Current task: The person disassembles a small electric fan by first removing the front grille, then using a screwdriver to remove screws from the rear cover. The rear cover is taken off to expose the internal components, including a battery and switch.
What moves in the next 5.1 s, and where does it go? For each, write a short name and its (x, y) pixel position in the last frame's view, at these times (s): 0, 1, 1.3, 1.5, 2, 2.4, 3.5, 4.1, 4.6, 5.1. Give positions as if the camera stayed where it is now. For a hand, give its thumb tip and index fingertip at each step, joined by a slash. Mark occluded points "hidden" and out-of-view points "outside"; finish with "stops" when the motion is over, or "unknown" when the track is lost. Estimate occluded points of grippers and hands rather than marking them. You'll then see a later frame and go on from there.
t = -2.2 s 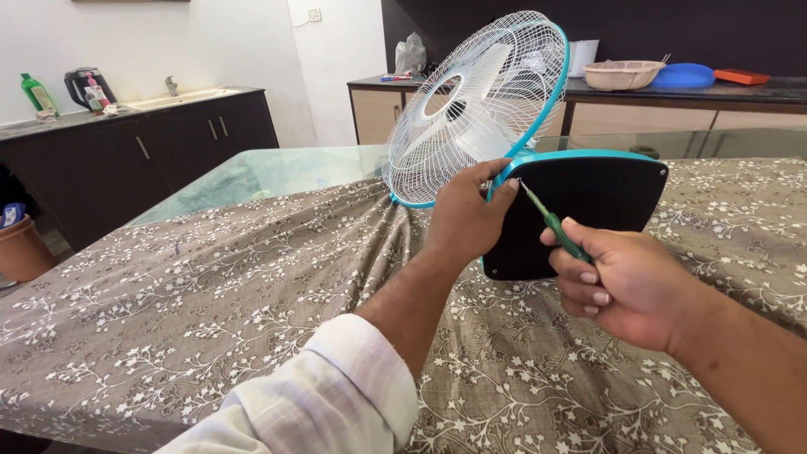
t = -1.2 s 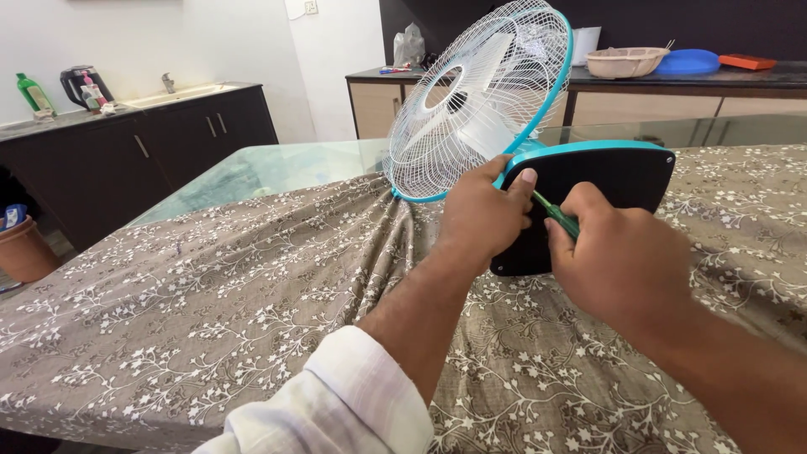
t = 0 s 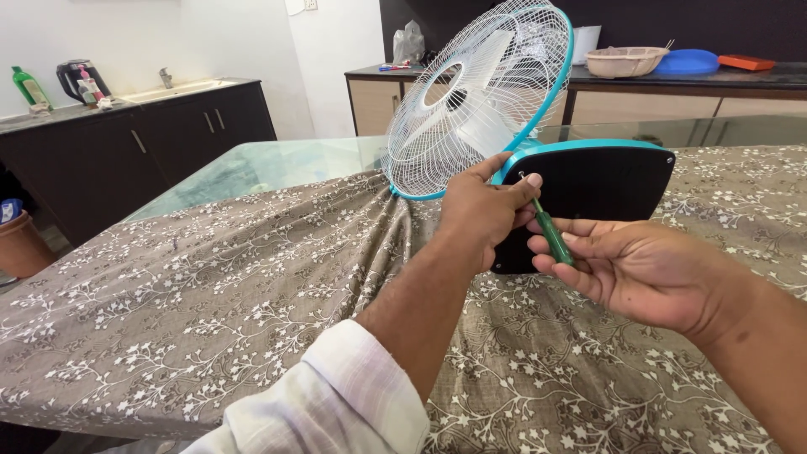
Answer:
left hand: (537, 180)/(512, 158) (532, 181)/(508, 158) (530, 177)/(511, 156) (539, 175)/(520, 158) (528, 184)/(502, 156) (539, 184)/(503, 156) (526, 189)/(492, 160) stops
right hand: (571, 234)/(535, 226) (553, 213)/(535, 219) (557, 220)/(535, 227) (559, 217)/(549, 223) (572, 210)/(547, 221) (565, 211)/(568, 210) (577, 217)/(551, 224) (571, 211)/(549, 223) (560, 214)/(564, 218) (561, 219)/(558, 221)

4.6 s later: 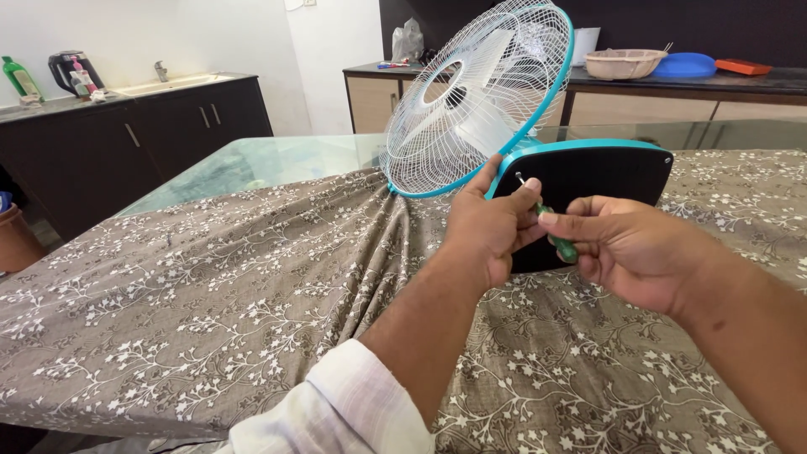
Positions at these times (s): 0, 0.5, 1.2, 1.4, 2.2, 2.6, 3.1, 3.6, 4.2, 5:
green-handled screwdriver: (551, 224) (550, 218) (545, 216) (545, 219) (487, 275) (464, 312) (466, 313) (479, 293) (485, 343) (510, 289)
small silver screw: (518, 174) (518, 174) (518, 174) (518, 174) (518, 174) (519, 177) (517, 192) hidden hidden hidden
left hand: (535, 188)/(496, 160) (528, 184)/(491, 161) (530, 182)/(495, 163) (528, 185)/(496, 160) (474, 191)/(482, 187) (485, 246)/(467, 232) (485, 246)/(469, 238) (516, 267)/(502, 289) (526, 300)/(517, 321) (435, 238)/(443, 248)
right hand: (561, 214)/(564, 218) (562, 218)/(558, 220) (559, 211)/(547, 211) (556, 209)/(542, 210) (544, 207)/(533, 232) (529, 174)/(507, 183) (515, 200)/(520, 214) (522, 292)/(521, 296) (532, 311)/(503, 273) (516, 300)/(525, 315)

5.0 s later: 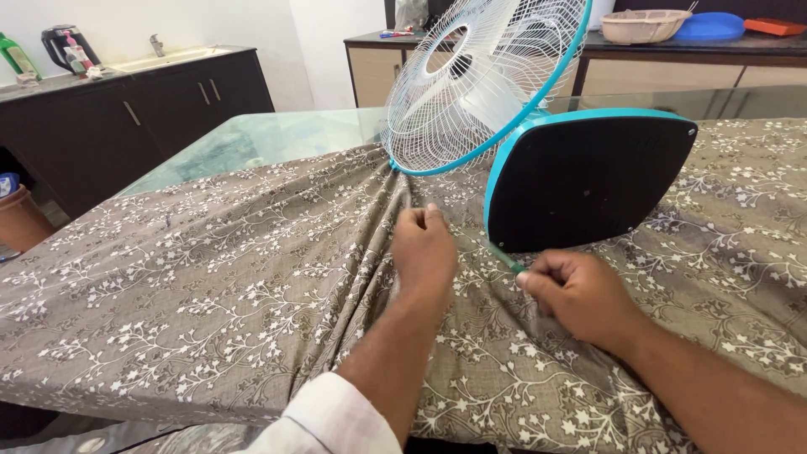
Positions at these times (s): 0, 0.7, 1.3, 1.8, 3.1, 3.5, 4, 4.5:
green-handled screwdriver: (516, 267) (550, 242) (536, 283) (537, 287) (532, 272) (537, 284) (526, 282) (515, 289)
left hand: (437, 215)/(446, 225) (518, 255)/(497, 228) (502, 251)/(510, 228) (502, 249)/(508, 227) (525, 243)/(508, 227) (517, 246)/(508, 234) (524, 250)/(508, 223) (510, 249)/(505, 224)
right hand: (522, 279)/(531, 295) (551, 264)/(546, 262) (521, 269)/(522, 291) (523, 269)/(519, 288) (522, 283)/(534, 273) (546, 267)/(530, 280) (515, 283)/(532, 274) (521, 283)/(519, 281)

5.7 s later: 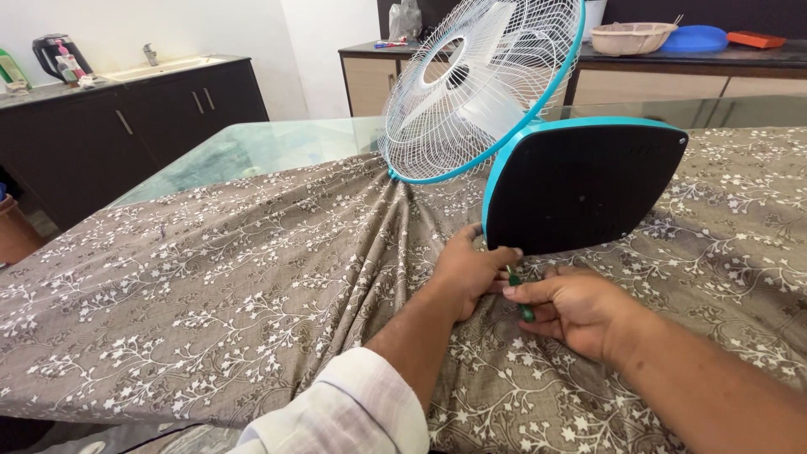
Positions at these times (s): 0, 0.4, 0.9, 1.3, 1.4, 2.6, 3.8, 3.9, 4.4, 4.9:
green-handled screwdriver: (518, 289) (511, 289) (517, 287) (515, 289) (513, 289) (515, 294) (611, 241) (609, 240) (610, 239) (676, 216)
left hand: (514, 255)/(496, 229) (500, 251)/(500, 230) (507, 253)/(486, 224) (504, 253)/(498, 229) (505, 253)/(494, 228) (503, 241)/(486, 231) (499, 252)/(497, 253) (487, 253)/(472, 245) (407, 277)/(396, 249) (562, 191)/(555, 158)
right hand: (513, 290)/(521, 282) (518, 283)/(514, 290) (513, 285)/(526, 284) (514, 290)/(531, 282) (511, 291)/(531, 282) (520, 293)/(524, 294) (605, 252)/(597, 245) (604, 253)/(596, 245) (607, 249)/(600, 242) (682, 213)/(653, 219)

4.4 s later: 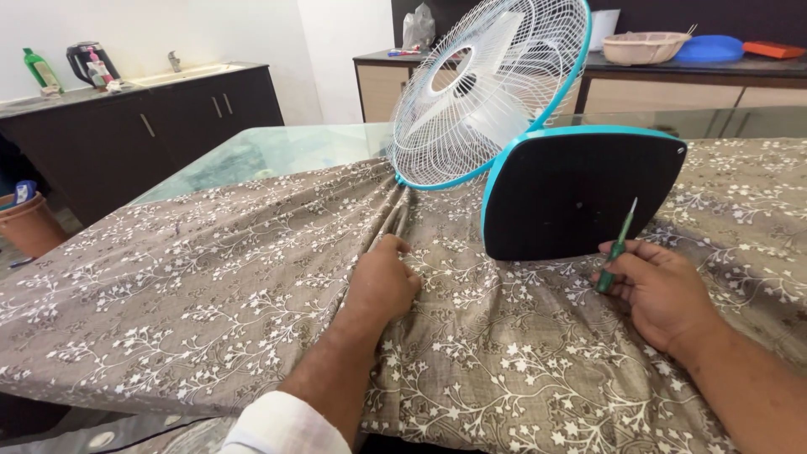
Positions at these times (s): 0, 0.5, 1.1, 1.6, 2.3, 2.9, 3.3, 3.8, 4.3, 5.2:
green-handled screwdriver: (617, 248) (687, 225) (756, 184) (736, 180) (748, 177) (746, 180) (730, 166) (744, 174) (727, 171) (733, 171)
left hand: (414, 279)/(404, 252) (566, 200)/(559, 167) (652, 165)/(664, 120) (649, 170)/(663, 128) (646, 174)/(664, 129) (645, 179)/(665, 133) (646, 177)/(667, 129) (650, 177)/(670, 131) (653, 172)/(669, 131) (650, 185)/(657, 131)
right hand: (614, 259)/(606, 252) (688, 224)/(659, 230) (746, 179)/(733, 195) (732, 184)/(711, 193) (745, 175)/(748, 189) (738, 173)/(716, 188) (728, 170)/(716, 187) (710, 182)/(723, 174) (708, 175)/(719, 196) (716, 181)/(724, 172)

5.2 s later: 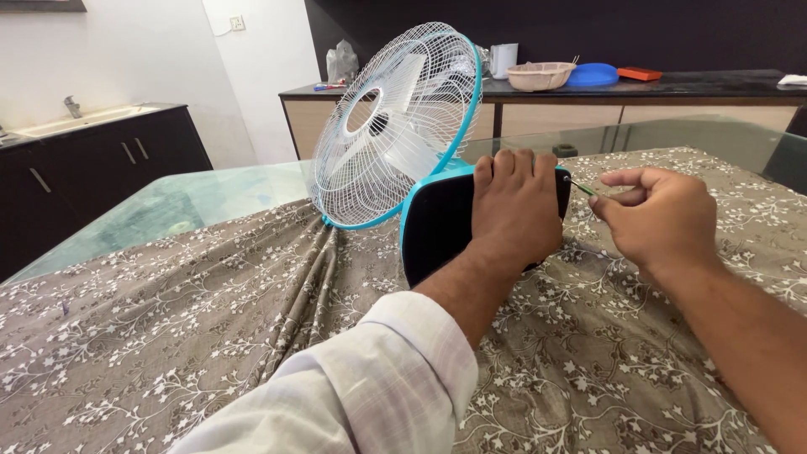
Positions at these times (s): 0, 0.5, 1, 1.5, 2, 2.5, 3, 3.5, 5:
green-handled screwdriver: (599, 198) (601, 194) (626, 225) (617, 307) stops
left hand: (542, 210)/(541, 160) (543, 214)/(540, 157) (539, 213)/(541, 155) (544, 212)/(545, 159) (547, 208)/(547, 158) (542, 212)/(547, 159) (542, 211)/(547, 157) (548, 220)/(553, 156) (405, 298)/(371, 274)
right hand: (596, 202)/(603, 192) (592, 195)/(604, 205) (599, 229)/(621, 234) (588, 178)/(573, 200) (581, 171)/(569, 180) (566, 180)/(569, 181) (575, 172)/(570, 175) (564, 222)/(560, 227) (624, 322)/(629, 305)

